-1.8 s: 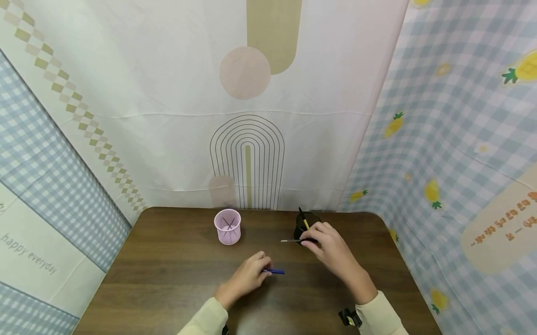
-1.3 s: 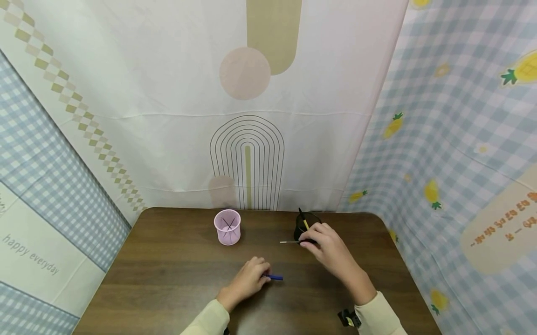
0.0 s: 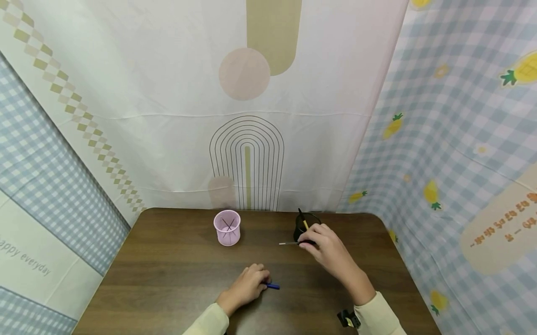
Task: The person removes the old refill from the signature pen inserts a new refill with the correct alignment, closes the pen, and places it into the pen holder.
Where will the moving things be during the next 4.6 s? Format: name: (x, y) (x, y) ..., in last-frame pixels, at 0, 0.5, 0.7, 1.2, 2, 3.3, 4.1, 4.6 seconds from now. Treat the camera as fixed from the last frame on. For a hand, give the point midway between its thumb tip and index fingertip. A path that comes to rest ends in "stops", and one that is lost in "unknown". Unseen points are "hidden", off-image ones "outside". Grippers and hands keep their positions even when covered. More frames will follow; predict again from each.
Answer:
left hand: (269, 286) (270, 279) (269, 272) (268, 262) (277, 246) (290, 243) stops

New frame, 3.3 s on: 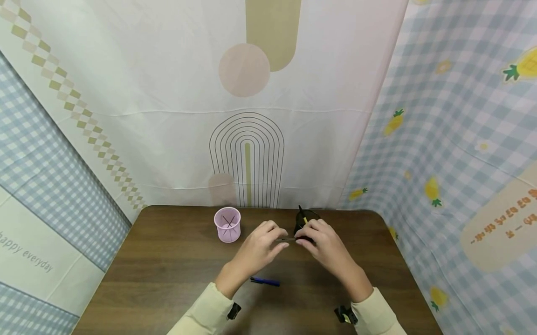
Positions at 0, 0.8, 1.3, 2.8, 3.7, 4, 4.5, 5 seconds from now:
thin pen refill: (291, 239) (291, 240) (291, 240) (288, 241) (284, 242) (279, 241) (274, 238) (274, 239)
left hand: (290, 240) (290, 241) (288, 240) (281, 241) (275, 241) (271, 242) (267, 239) (267, 239)

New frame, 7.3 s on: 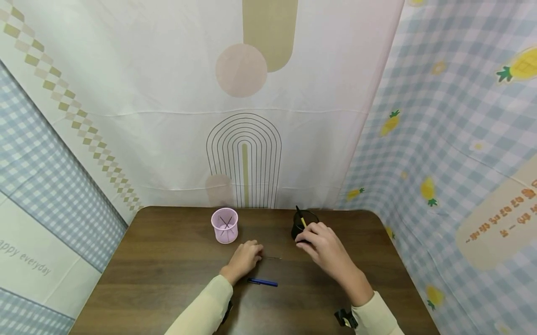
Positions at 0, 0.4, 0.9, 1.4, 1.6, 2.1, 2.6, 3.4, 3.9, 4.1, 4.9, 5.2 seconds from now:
left hand: (262, 257) (263, 258) (262, 258) (261, 257) (262, 257) (260, 255) (259, 248) (253, 237) (244, 224) (240, 219) (234, 213) (234, 215)

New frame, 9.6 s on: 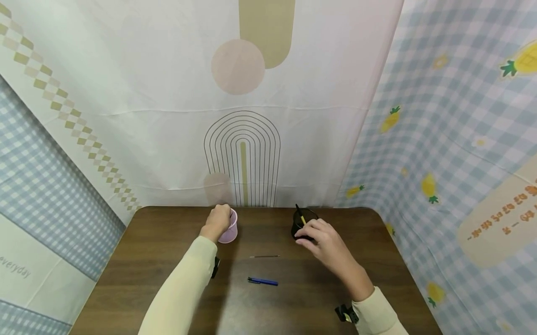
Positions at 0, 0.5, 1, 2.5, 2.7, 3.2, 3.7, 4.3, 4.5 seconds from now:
thin pen refill: hidden (231, 211) (230, 208) (246, 214) (251, 215) (259, 219) (266, 224) (274, 231) (276, 232)
left hand: (230, 219) (230, 216) (230, 214) (249, 216) (253, 217) (260, 220) (267, 223) (273, 229) (276, 230)

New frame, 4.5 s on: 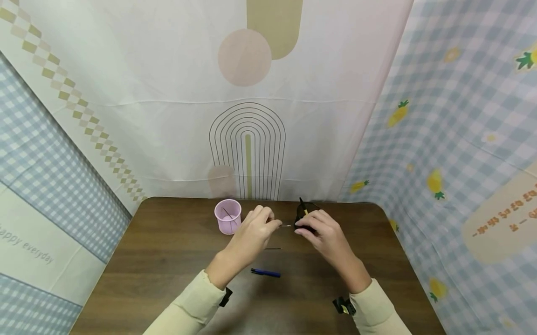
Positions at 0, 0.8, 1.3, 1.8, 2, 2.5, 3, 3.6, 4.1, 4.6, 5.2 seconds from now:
left hand: (280, 223) (285, 228) (289, 230) (287, 230) (281, 229) (272, 228) (272, 229) (275, 228) (279, 230) stops

